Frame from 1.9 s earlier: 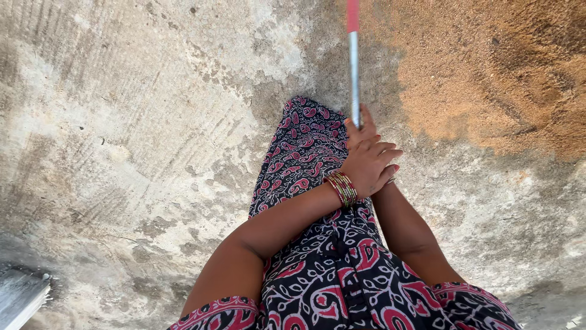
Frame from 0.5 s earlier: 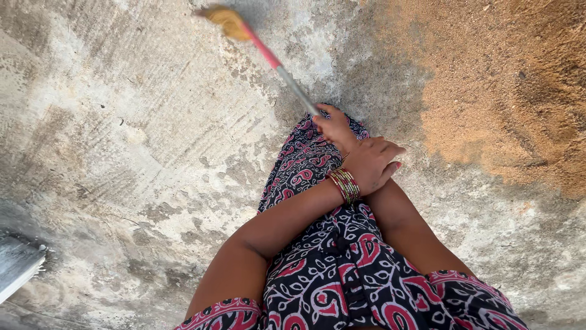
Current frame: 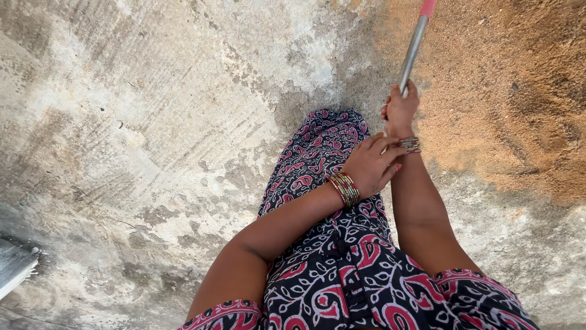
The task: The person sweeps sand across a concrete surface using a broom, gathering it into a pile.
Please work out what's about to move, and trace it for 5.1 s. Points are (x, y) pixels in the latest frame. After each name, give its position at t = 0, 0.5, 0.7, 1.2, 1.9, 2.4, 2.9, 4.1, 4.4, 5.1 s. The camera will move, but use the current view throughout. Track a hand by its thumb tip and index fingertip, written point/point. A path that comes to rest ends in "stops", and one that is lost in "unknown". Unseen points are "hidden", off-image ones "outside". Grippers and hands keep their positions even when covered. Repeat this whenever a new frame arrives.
broom with pink and silver handle: (425, 15) (256, 56) (307, 4) outside outside outside outside outside outside outside
left hand: (398, 167)/(405, 148) (405, 141)/(411, 124) (416, 123)/(422, 103) (457, 76)/(465, 53) (490, 56)/(497, 36) (445, 33)/(455, 12) (397, 18)/outside outside outside outside
right hand: (393, 86)/(402, 81) (306, 109)/(306, 96) (345, 73)/(346, 66) (382, 47)/(393, 40) (406, 12)/outside (338, 33)/(350, 10) outside outside outside outside

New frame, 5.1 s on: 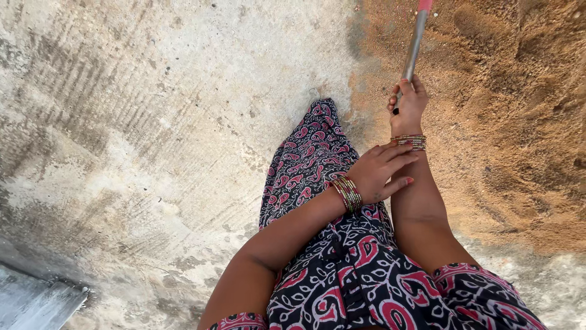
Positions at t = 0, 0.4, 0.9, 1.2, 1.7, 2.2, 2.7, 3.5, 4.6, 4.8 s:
broom with pink and silver handle: (423, 11) (357, 1) outside outside (307, 36) outside (232, 85) outside outside outside
left hand: (409, 182)/(415, 158) (409, 154)/(413, 130) (416, 153)/(419, 125) (416, 153)/(422, 131) (405, 154)/(409, 132) (407, 158)/(405, 131) (386, 137)/(387, 119) (328, 101)/(331, 76) (299, 99)/(307, 74) (277, 91)/(282, 72)
right hand: (402, 81)/(404, 76) (365, 92)/(373, 77) (404, 54)/(402, 49) (392, 71)/(399, 59) (357, 95)/(356, 81) (371, 77)/(379, 61) (298, 121)/(294, 102) (276, 71)/(285, 49) (270, 42)/(277, 37) (238, 58)/(243, 44)

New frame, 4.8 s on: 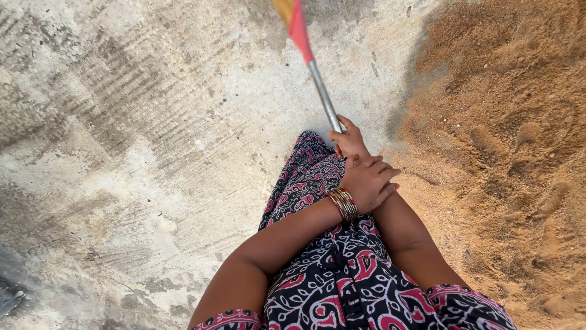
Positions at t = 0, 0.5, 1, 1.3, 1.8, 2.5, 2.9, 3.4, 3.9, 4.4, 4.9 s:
broom with pink and silver handle: (308, 55) (355, 47) (314, 32) (296, 59) (429, 17) (317, 22) outside outside outside outside outside
left hand: (395, 188)/(398, 172) (381, 185)/(394, 165) (378, 164)/(384, 143) (381, 146)/(386, 123) (418, 145)/(421, 122) (393, 104)/(388, 83) (443, 114)/(437, 94) (420, 87)/(401, 62) (436, 96)/(427, 77) (411, 63)/(408, 34) (400, 99)/(408, 83)
right hand: (332, 132)/(335, 119) (359, 115)/(369, 102) (335, 113)/(346, 92) (337, 120)/(337, 105) (403, 86)/(411, 80) (349, 86)/(351, 73) (428, 57)/(433, 55) (372, 65)/(379, 53) (415, 55)/(418, 57) (356, 49)/(360, 41) (365, 59)/(367, 63)

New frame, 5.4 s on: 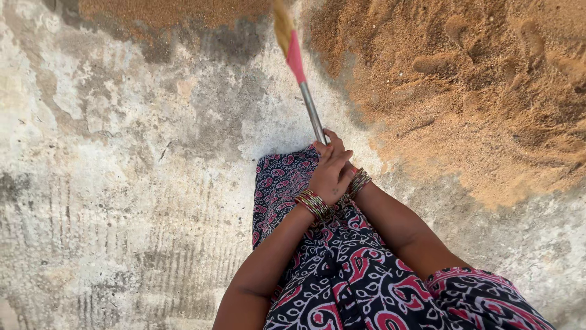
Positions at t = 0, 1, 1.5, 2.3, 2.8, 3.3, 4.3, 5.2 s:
broom with pink and silver handle: (299, 75) (480, 196) (455, 175) (579, 161) (539, 152) outside outside outside
left hand: (354, 172)/(351, 153) (456, 281)/(456, 259) (470, 271)/(472, 255) (549, 240)/(544, 230) (580, 223)/(571, 209) outside/(582, 233) outside outside
right hand: (314, 144)/(324, 132) (446, 226)/(444, 224) (429, 211)/(428, 209) (520, 195)/(517, 196) (510, 181)/(501, 184) (548, 205)/(548, 205) (562, 194)/(565, 195) outside

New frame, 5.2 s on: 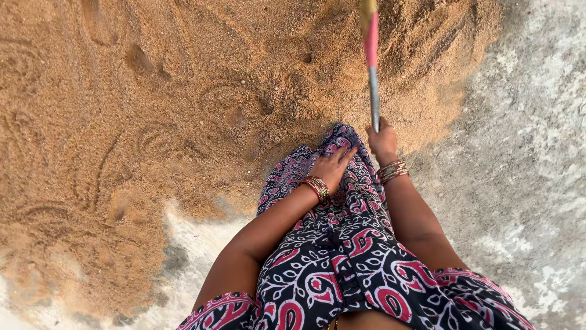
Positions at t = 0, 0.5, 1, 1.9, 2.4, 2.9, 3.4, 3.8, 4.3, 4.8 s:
broom with pink and silver handle: (372, 60) (317, 64) (378, 44) (368, 47) (364, 13) (306, 41) (250, 21) outside outside outside
left hand: (336, 170)/(355, 147) (377, 131)/(384, 96) (402, 110)/(417, 72) (418, 117)/(429, 83) (408, 117)/(414, 88) (366, 87)/(362, 60) (341, 59)/(338, 48) (351, 35)/(353, 18) outside outside
right hand: (368, 127)/(376, 118) (363, 120)/(367, 107) (391, 92)/(394, 96) (387, 95)/(386, 97) (390, 79)/(392, 70) (343, 89)/(343, 82) (313, 68)/(314, 59) (317, 34)/(321, 19) (340, 13)/(346, 9) outside

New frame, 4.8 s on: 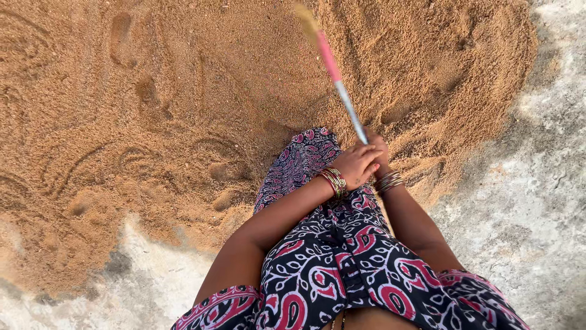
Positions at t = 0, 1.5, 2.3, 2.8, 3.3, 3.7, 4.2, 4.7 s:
broom with pink and silver handle: (335, 75) (360, 67) (310, 32) outside (260, 2) outside outside outside
left hand: (378, 167)/(381, 151) (351, 153)/(350, 154) (294, 96)/(297, 89) (291, 79)/(297, 87) (257, 61)/(270, 70) (282, 65)/(286, 61) (288, 63)/(293, 59) (321, 44)/(322, 43)
right hand: (357, 142)/(364, 133) (360, 119)/(372, 118) (314, 89)/(326, 80) (313, 53)/(325, 44) (278, 61)/(286, 59) (312, 50)/(321, 40) (297, 41)/(309, 35) (398, 12)/(409, 10)

